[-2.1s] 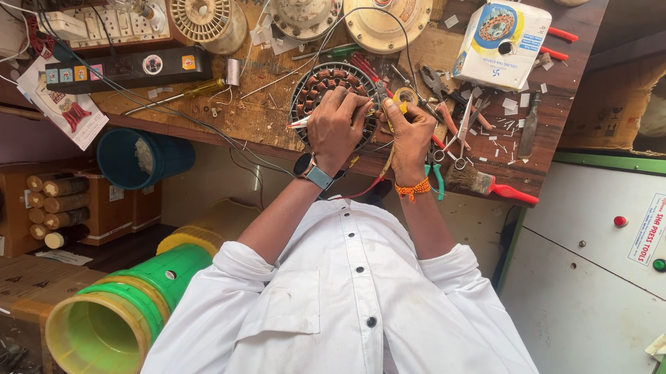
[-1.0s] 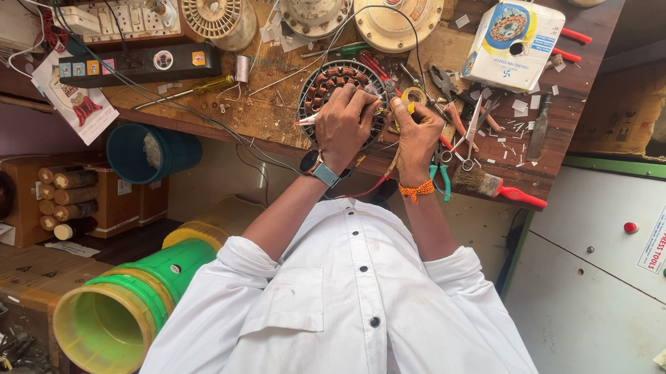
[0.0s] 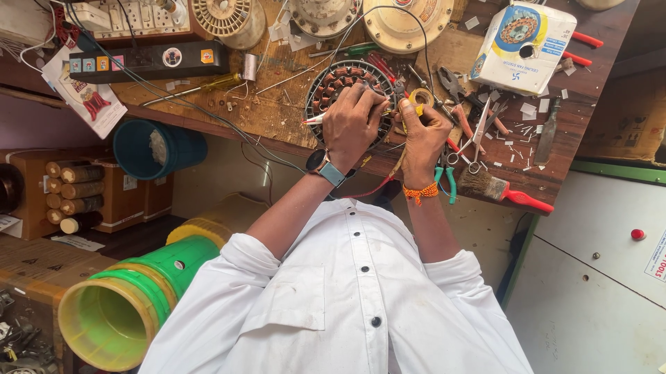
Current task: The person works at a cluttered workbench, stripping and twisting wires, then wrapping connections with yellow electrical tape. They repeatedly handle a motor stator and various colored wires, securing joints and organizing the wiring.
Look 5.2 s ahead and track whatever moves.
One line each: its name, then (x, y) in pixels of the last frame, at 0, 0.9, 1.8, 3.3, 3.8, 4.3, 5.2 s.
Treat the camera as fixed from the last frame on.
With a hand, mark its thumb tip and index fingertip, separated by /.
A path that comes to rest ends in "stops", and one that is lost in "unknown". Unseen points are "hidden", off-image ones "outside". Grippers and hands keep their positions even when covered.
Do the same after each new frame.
yellow-handled wire stripper: (412, 112) (413, 112) (417, 110) (423, 113) (424, 127) (415, 136) (414, 136)
left hand: (387, 103)/(378, 102) (388, 103)/(379, 102) (398, 102)/(370, 47) (401, 98)/(375, 44) (384, 115)/(381, 106) (386, 112)/(376, 112) (390, 114)/(379, 114)
right hand: (405, 101)/(399, 108) (406, 101)/(400, 110) (411, 98)/(404, 103) (417, 93)/(410, 100) (419, 112)/(417, 109) (409, 120)/(405, 121) (410, 119)/(406, 118)

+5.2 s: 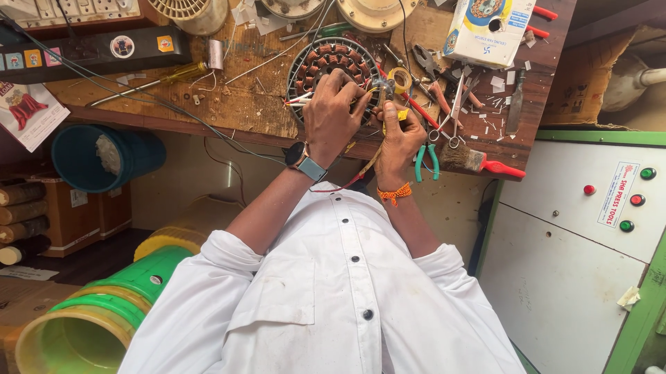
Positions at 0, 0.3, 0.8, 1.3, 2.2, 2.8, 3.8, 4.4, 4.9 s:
yellow-handled wire stripper: (394, 116) (396, 116) (395, 116) (397, 117) (397, 116) (398, 116) (396, 117) (384, 134) (384, 130)
right hand: (389, 100)/(385, 99) (390, 99)/(386, 100) (390, 100)/(385, 101) (392, 100)/(387, 101) (393, 99)/(388, 99) (393, 99)/(389, 98) (396, 100)/(388, 100) (380, 119)/(376, 118) (377, 117)/(376, 116)

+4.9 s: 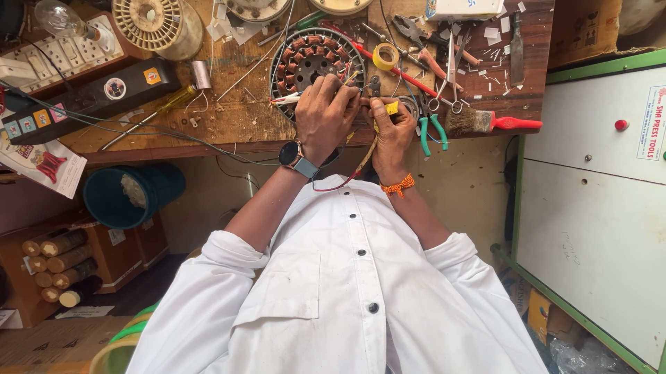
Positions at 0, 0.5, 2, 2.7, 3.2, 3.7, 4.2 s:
yellow-handled wire stripper: (384, 110) (387, 110) (388, 109) (388, 110) (390, 109) (413, 101) (416, 105)
left hand: (360, 99)/(352, 93) (362, 97)/(356, 92) (363, 95)/(357, 92) (366, 95)/(357, 91) (366, 95)/(359, 91) (347, 74)/(341, 62) (355, 50)/(350, 46)
right hand: (374, 98)/(372, 98) (378, 96)/(376, 95) (379, 96)/(378, 98) (379, 96)/(377, 99) (380, 95)/(379, 96) (410, 82)/(403, 80) (413, 89)/(406, 87)

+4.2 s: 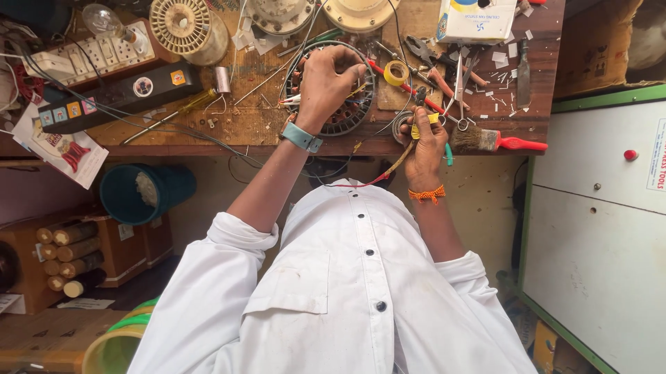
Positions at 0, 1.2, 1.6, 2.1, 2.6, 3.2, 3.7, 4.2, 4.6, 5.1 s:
yellow-handled wire stripper: (424, 122) (424, 91) (397, 94) (388, 95) stops
left hand: (367, 65)/(362, 62) (350, 72)/(347, 68) (352, 81)/(345, 72) (350, 86)/(341, 82) (349, 88)/(339, 84) (347, 88)/(339, 85) stops
right hand: (421, 105)/(414, 103) (419, 79)/(416, 76) (387, 81)/(382, 85) (377, 85)/(373, 87) (378, 84)/(372, 89) stops

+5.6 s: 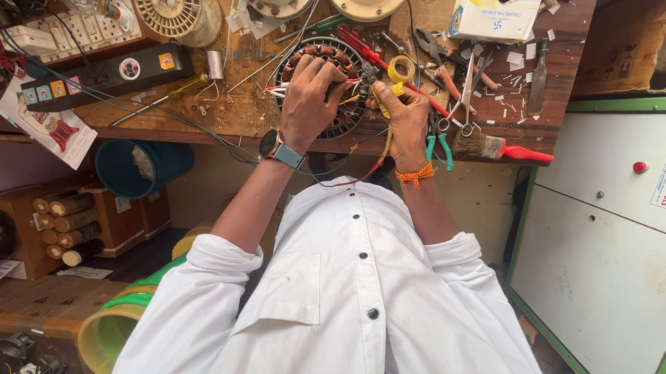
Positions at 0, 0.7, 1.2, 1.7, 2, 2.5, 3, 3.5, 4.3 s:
yellow-handled wire stripper: (388, 97) (391, 100) (390, 98) (390, 98) (390, 97) (388, 96) (388, 96) (395, 93) (371, 111)
red stator lead wire: (352, 81) (353, 81) (353, 79) (352, 79) (352, 79) (351, 80) (351, 80) (351, 80) (334, 82)
left hand: (344, 85)/(338, 81) (345, 84)/(338, 81) (344, 84)/(338, 79) (343, 84)/(337, 81) (343, 84)/(337, 81) (342, 85)/(336, 81) (342, 84)/(336, 81) (343, 83)/(337, 81) (345, 75)/(339, 66)
right hand: (378, 86)/(374, 89) (383, 91)/(378, 90) (381, 87)/(377, 86) (379, 86)/(376, 86) (378, 85)/(376, 86) (377, 85)/(373, 89) (378, 84)/(374, 90) (386, 77)/(380, 82) (406, 85)/(400, 77)

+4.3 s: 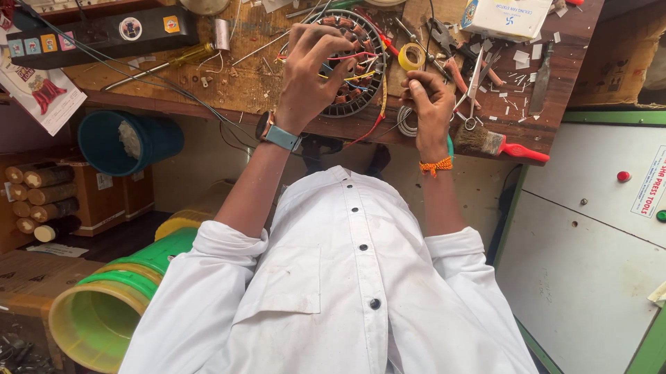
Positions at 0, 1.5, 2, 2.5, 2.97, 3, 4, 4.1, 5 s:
blue stator lead wire: (361, 89) (373, 94) (374, 93) (375, 92) (375, 90) (375, 90) hidden hidden (382, 93)
left hand: (355, 57)/(351, 46) (368, 94)/(367, 88) (369, 91)/(367, 86) (369, 78)/(367, 67) (373, 79)/(367, 71) (373, 79)/(367, 71) (374, 80)/(367, 75) (375, 81)/(365, 74) (374, 96)/(377, 83)
right hand: (413, 76)/(407, 67) (380, 97)/(385, 91) (400, 101)/(403, 97) (387, 75)/(395, 61) (394, 70)/(392, 67) (397, 69)/(393, 66) (413, 77)/(410, 72) (401, 87)/(406, 77) (391, 89)/(396, 97)

